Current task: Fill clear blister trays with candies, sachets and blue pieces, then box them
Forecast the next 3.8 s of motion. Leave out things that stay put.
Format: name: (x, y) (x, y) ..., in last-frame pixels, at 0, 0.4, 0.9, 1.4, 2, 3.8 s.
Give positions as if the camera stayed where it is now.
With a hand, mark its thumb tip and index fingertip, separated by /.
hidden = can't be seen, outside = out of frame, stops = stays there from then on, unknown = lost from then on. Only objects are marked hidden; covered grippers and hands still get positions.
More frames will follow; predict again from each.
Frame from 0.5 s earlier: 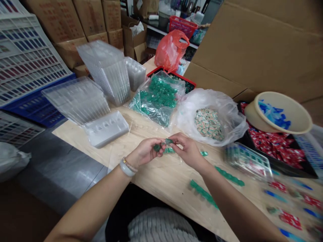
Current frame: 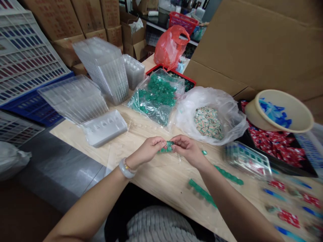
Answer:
green square candy: (170, 145) (169, 147) (160, 145) (152, 152) hidden (153, 151)
green square candy: (153, 150) (151, 153) (143, 158) (138, 162) (154, 144) (144, 131)
left hand: (168, 143)/(165, 150) (155, 140)/(151, 148) (146, 151)/(148, 151) (141, 152)/(146, 151) (152, 134)/(157, 134) (146, 129)/(145, 128)
right hand: (171, 147)/(171, 143) (172, 148)/(174, 146) (160, 149)/(157, 146) (150, 156)/(147, 147) (154, 138)/(153, 141) unknown

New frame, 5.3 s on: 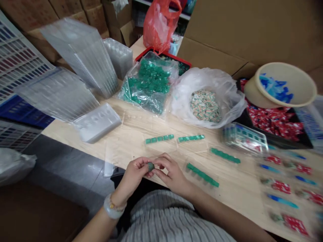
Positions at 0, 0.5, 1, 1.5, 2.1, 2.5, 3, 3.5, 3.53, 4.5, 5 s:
clear blister tray: (114, 160) (124, 159) (133, 152) (129, 152) stops
green square candy: (151, 166) (152, 153) (127, 140) (132, 138) stops
green square candy: hidden hidden hidden hidden hidden (137, 111) hidden hidden hidden (131, 144) (131, 144)
green square candy: hidden hidden hidden hidden hidden hidden (121, 150) (125, 149) (125, 149) (124, 151) (130, 151)
left hand: (155, 162)/(155, 163) (121, 156)/(123, 149) (121, 156)/(128, 152) (123, 131)/(127, 130) (137, 88)/(139, 84) (137, 114)/(142, 108) (114, 150)/(118, 148) (115, 150)/(120, 149) (116, 150)/(121, 149) (118, 155)/(119, 150) (123, 158)/(123, 151)
right hand: (155, 169)/(150, 164) (151, 156)/(149, 152) (127, 142)/(127, 139) (138, 124)/(138, 117) (144, 86)/(141, 82) (139, 112)/(134, 110) (127, 149)/(127, 148) (123, 153)/(118, 148) (123, 152)/(119, 149) (129, 153)/(127, 150) (128, 158)/(124, 154)

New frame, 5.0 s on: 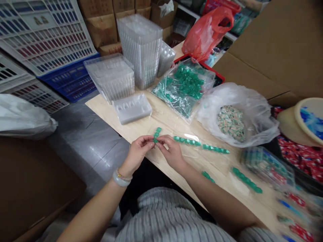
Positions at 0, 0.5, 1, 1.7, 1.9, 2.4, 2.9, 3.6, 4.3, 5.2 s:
green square candy: hidden hidden hidden hidden hidden hidden (164, 120) (152, 153) (156, 157) (156, 157)
left hand: (155, 143)/(153, 138) (158, 145)/(157, 146) (144, 139)/(147, 142) (170, 87)/(171, 87) (168, 79)/(168, 80) (174, 83)/(175, 80) (166, 120)/(167, 119) (149, 148)/(152, 144) (180, 68)/(179, 67) (168, 83)/(168, 84)
right hand: (158, 144)/(155, 140) (161, 145)/(160, 142) (155, 147)/(152, 144) (182, 95)/(179, 93) (175, 77)/(171, 75) (181, 83)/(178, 78) (168, 122)/(164, 118) (155, 157)/(155, 156) (187, 85)/(187, 82) (175, 85)/(172, 83)

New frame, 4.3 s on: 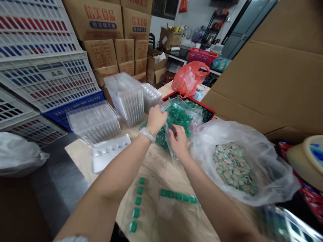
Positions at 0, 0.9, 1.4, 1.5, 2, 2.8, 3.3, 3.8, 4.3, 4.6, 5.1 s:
clear blister tray with green candies: (178, 206) (178, 206) (178, 206) (178, 206) (178, 206) (178, 206) (178, 206) (182, 221) (185, 219) stops
green square candy: hidden hidden (148, 120) (144, 120) (142, 144) (162, 177) (171, 182) (167, 174) (169, 172) hidden hidden
green square candy: hidden hidden hidden hidden hidden hidden hidden hidden (157, 170) (162, 171) (165, 173)
left hand: (162, 114)/(161, 111) (153, 125)/(153, 125) (149, 120)/(151, 117) (143, 122)/(145, 118) (142, 149)/(143, 142) (163, 181)/(166, 174) (163, 180)/(166, 177) (165, 191)/(167, 190) (157, 176)/(160, 170) (160, 178)/(162, 172) (158, 179)/(159, 173)
right hand: (170, 131)/(170, 126) (159, 127)/(157, 125) (162, 127)/(158, 124) (157, 131)/(153, 129) (155, 139)/(153, 139) (166, 182)/(163, 172) (171, 184)/(171, 179) (168, 175)/(167, 173) (170, 175)/(167, 170) (167, 175)/(164, 169) (166, 178)/(165, 175)

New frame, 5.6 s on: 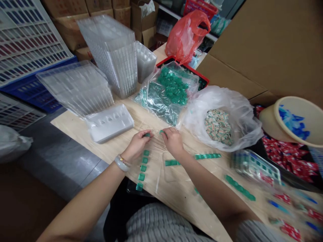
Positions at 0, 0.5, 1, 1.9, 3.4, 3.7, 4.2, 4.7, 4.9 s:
green square candy: (147, 135) (151, 134) (154, 138) (150, 138) (154, 128) (154, 128) (154, 128) (149, 128) (151, 129)
green square candy: hidden hidden hidden hidden hidden hidden (149, 107) (143, 133) (143, 132)
left hand: (151, 138)/(152, 132) (153, 136)/(156, 132) (155, 139)/(157, 138) (149, 132)/(148, 136) (179, 68)/(180, 68) (164, 81)/(165, 80) (146, 108)/(146, 107) (144, 132)/(143, 137) (144, 132)/(143, 137)
right hand: (162, 133)/(162, 134) (161, 133)/(158, 129) (156, 140)/(157, 139) (150, 140)/(152, 137) (183, 89)/(179, 87) (168, 82)/(166, 81) (161, 118)/(156, 115) (148, 129)/(151, 129) (152, 130)/(153, 130)

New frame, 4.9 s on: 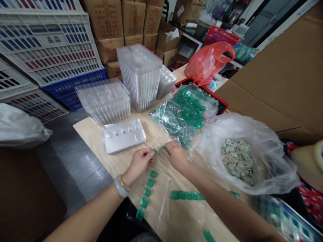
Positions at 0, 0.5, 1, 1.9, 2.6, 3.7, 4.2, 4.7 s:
clear blister tray: (160, 153) (162, 155) (165, 156) stops
green square candy: (154, 152) (156, 152) (159, 151) (158, 144) (165, 149) stops
left hand: (155, 152)/(154, 156) (156, 153)/(155, 157) (161, 153)/(158, 156) (153, 155)/(157, 155) (162, 150)/(165, 149) (162, 151)/(164, 148) (161, 151)/(165, 148) (157, 150)/(165, 146)
right hand: (163, 150)/(163, 150) (165, 152)/(164, 151) (168, 155)/(167, 147) (157, 146)/(160, 146) (165, 147)/(163, 149) (166, 149)/(164, 150) (165, 148)/(164, 150) (162, 154)/(162, 150)

